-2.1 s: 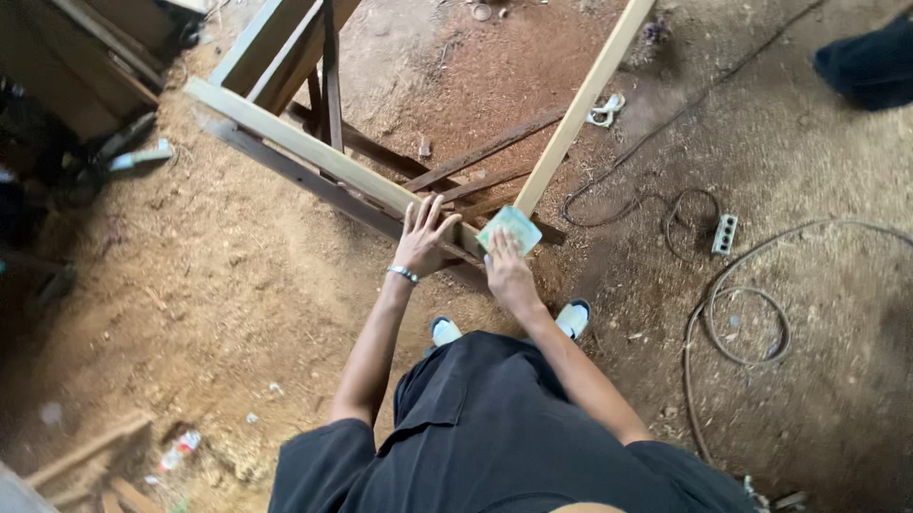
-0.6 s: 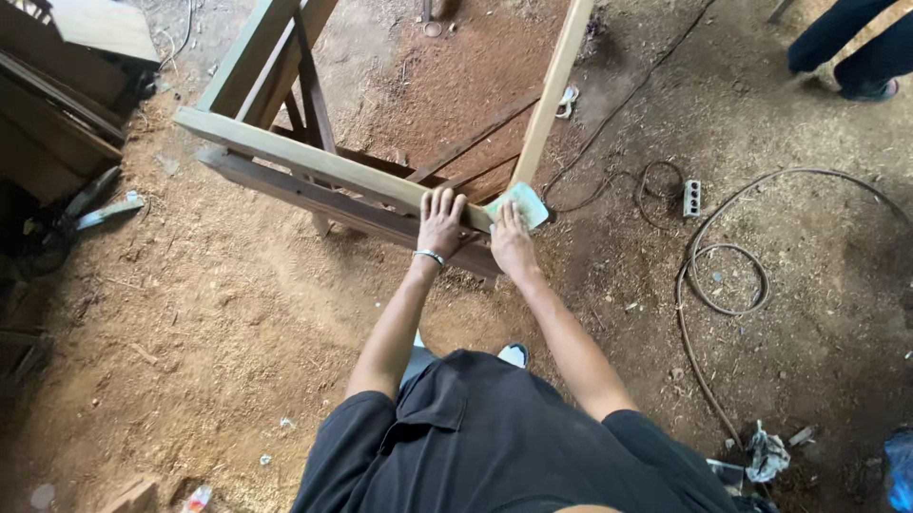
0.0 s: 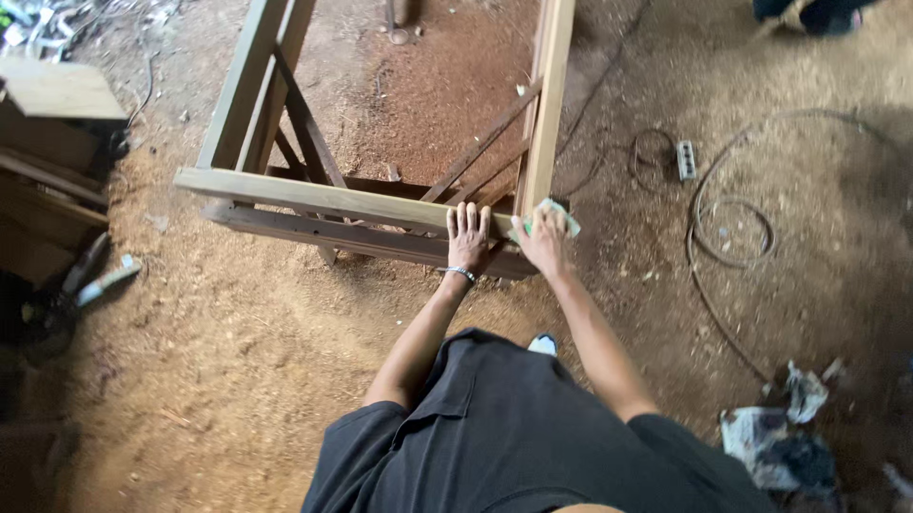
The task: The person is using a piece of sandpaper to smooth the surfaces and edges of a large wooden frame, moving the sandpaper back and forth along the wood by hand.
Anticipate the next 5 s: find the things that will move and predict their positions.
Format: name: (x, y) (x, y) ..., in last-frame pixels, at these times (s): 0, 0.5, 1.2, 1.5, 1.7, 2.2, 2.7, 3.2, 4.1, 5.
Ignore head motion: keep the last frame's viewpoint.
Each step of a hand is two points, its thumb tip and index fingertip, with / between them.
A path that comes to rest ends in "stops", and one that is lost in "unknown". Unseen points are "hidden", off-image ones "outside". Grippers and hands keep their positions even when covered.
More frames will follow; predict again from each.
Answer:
pale green sandpaper: (553, 219) (558, 220) (549, 206) (543, 190) (543, 205) stops
left hand: (506, 241)/(484, 205) (491, 251)/(488, 213) (488, 242)/(485, 204) (490, 243)/(484, 205) (488, 242)/(484, 206) (487, 241)/(485, 205) (487, 241)/(485, 205) (482, 240)/(483, 204) (497, 248)/(490, 209) (500, 250)/(491, 212)
right hand: (516, 225)/(538, 208) (508, 221)/(544, 194) (514, 213)/(532, 187) (508, 194)/(528, 168) (510, 215)/(527, 187) (513, 218)/(528, 190) stops

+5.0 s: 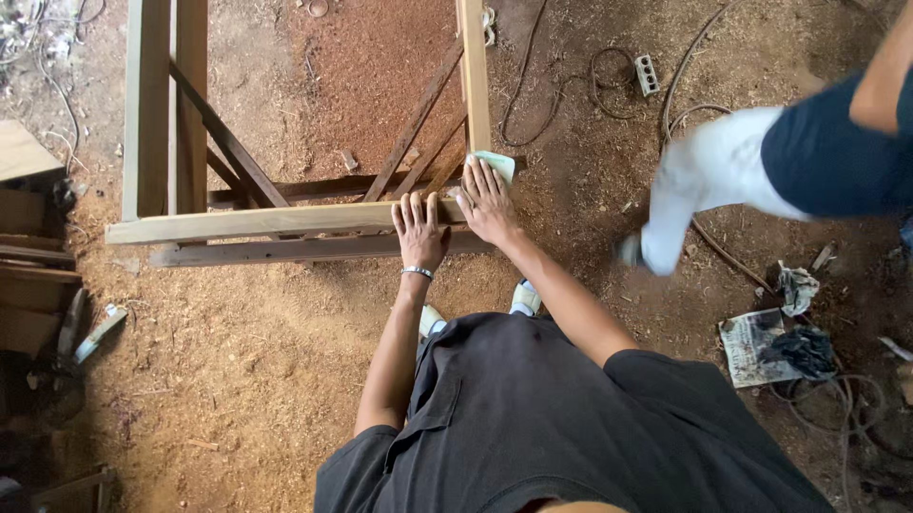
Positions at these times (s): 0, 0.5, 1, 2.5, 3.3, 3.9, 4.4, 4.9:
pale green sandpaper: (489, 171) (492, 181) (491, 182) (491, 189) (489, 176) (494, 190) stops
right hand: (460, 195)/(469, 163) (462, 208)/(471, 174) (462, 208)/(470, 175) (461, 213)/(470, 179) (460, 201)/(470, 170) (464, 218)/(472, 185) stops

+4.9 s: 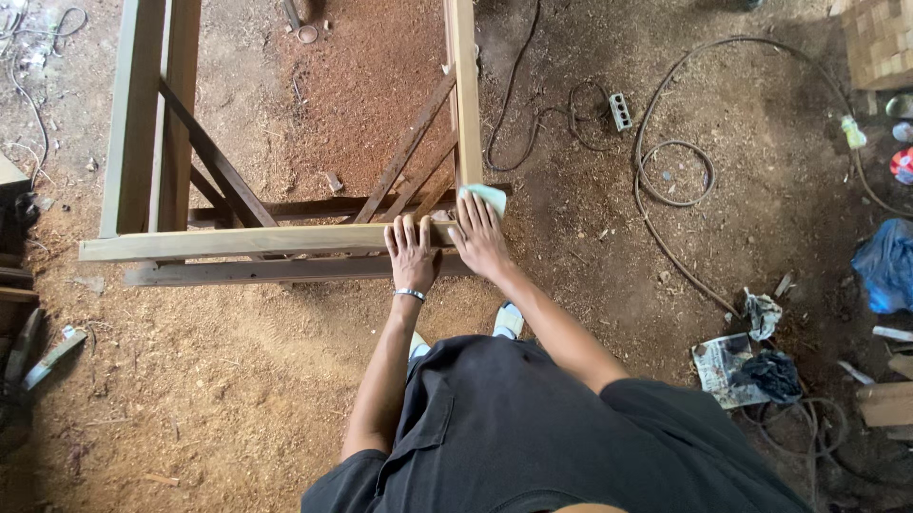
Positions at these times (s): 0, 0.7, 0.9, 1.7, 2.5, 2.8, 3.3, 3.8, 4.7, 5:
pale green sandpaper: (482, 204) (480, 214) (477, 195) (481, 210) (482, 201) (479, 192) (482, 206) (479, 206) (461, 224) (446, 227)
left hand: (440, 249)/(423, 214) (438, 250)/(421, 214) (439, 251)/(424, 213) (441, 252)/(425, 215) (441, 253)/(425, 215) (441, 252)/(424, 216) (444, 250)/(427, 214) (480, 246)/(473, 208) (477, 256)/(467, 225) (447, 262)/(448, 227)
right hand: (452, 229)/(462, 197) (449, 237)/(459, 205) (448, 217)/(457, 187) (452, 234)/(461, 203) (452, 227)/(461, 197) (450, 215)/(459, 185) (447, 236)/(460, 200) (530, 235)/(525, 214) (483, 241)/(476, 221) (521, 286)/(519, 264)

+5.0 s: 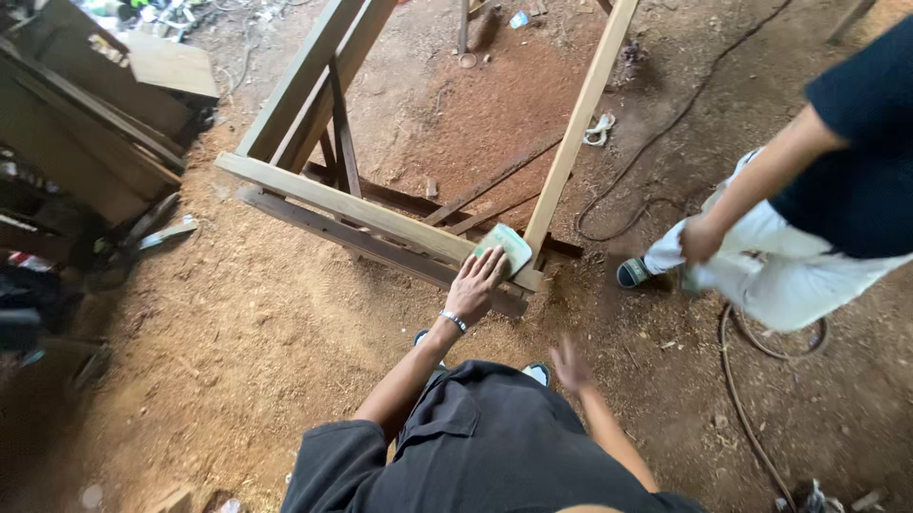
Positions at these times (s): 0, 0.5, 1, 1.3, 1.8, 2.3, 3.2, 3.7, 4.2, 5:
pale green sandpaper: (502, 252) (503, 258) (494, 264) (427, 225) (488, 245) (461, 228) (409, 208) (392, 206) (394, 210) (395, 197)
left hand: (489, 284)/(504, 253) (498, 291)/(506, 263) (475, 297)/(494, 269) (425, 252)/(430, 228) (490, 274)/(494, 247) (472, 255)/(466, 233) (419, 235)/(415, 211) (395, 233)/(397, 209) (393, 237)/(397, 212) (406, 223)/(401, 201)
right hand: (549, 339)/(556, 318) (588, 380)/(598, 379) (581, 356)/(588, 353) (583, 378)/(588, 378) (529, 258)/(533, 246) (508, 258)/(513, 245) (497, 237)/(499, 228) (466, 238)/(471, 238) (467, 234)/(471, 235) (462, 232)/(469, 227)

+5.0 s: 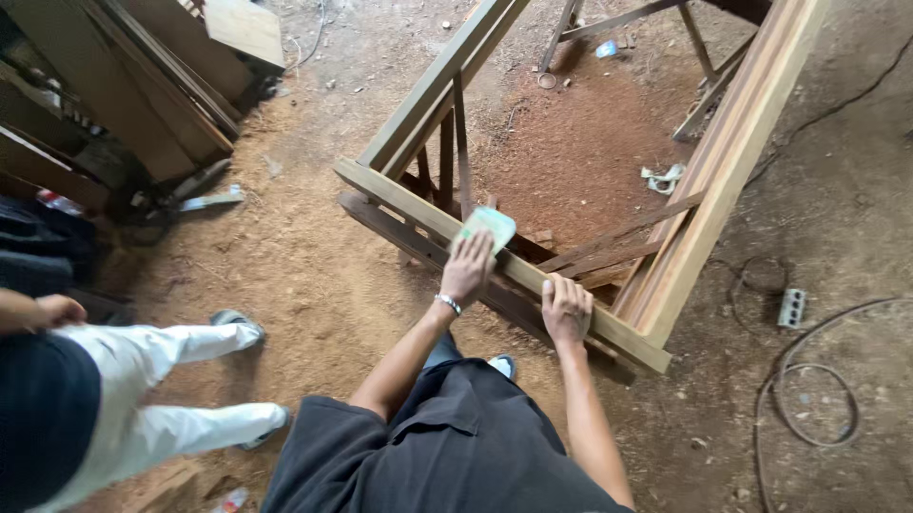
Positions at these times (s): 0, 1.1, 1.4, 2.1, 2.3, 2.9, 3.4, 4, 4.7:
pale green sandpaper: (485, 232) (446, 225) (427, 202) (421, 205) (406, 197) (415, 195) (417, 198) (392, 182) (399, 210)
left hand: (491, 260)/(490, 237) (440, 252)/(445, 229) (434, 224)/(436, 202) (422, 234)/(423, 210) (411, 221)/(413, 200) (414, 219)/(413, 196) (408, 226)/(419, 200) (386, 211)/(399, 185) (384, 227)/(404, 207)
right hand: (550, 283)/(555, 278) (485, 245)/(490, 235) (490, 252)/(498, 250) (492, 251)/(500, 248) (490, 252)/(500, 247) (479, 252)/(492, 242) (477, 249)/(491, 235) (312, 328)/(311, 330) (129, 221)/(133, 216)

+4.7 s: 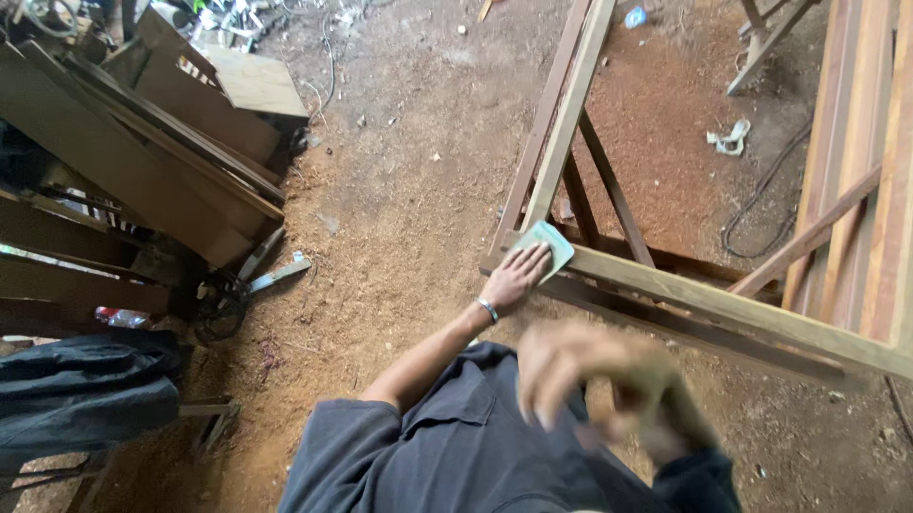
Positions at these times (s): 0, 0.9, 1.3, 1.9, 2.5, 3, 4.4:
pale green sandpaper: (542, 252) (527, 223) (535, 230) (546, 224) (581, 238) (549, 229) (497, 196)
left hand: (531, 274)/(548, 248) (529, 252)/(536, 224) (527, 258)/(537, 227) (551, 252)/(558, 218) (573, 268)/(586, 234) (548, 252)/(549, 221) (499, 223)/(508, 193)
right hand: (573, 446)/(542, 429) (556, 240)/(546, 231) (655, 261)/(661, 247) (636, 270)/(648, 244) (641, 271)/(650, 245) (643, 271)/(652, 247) (598, 231)/(602, 228)

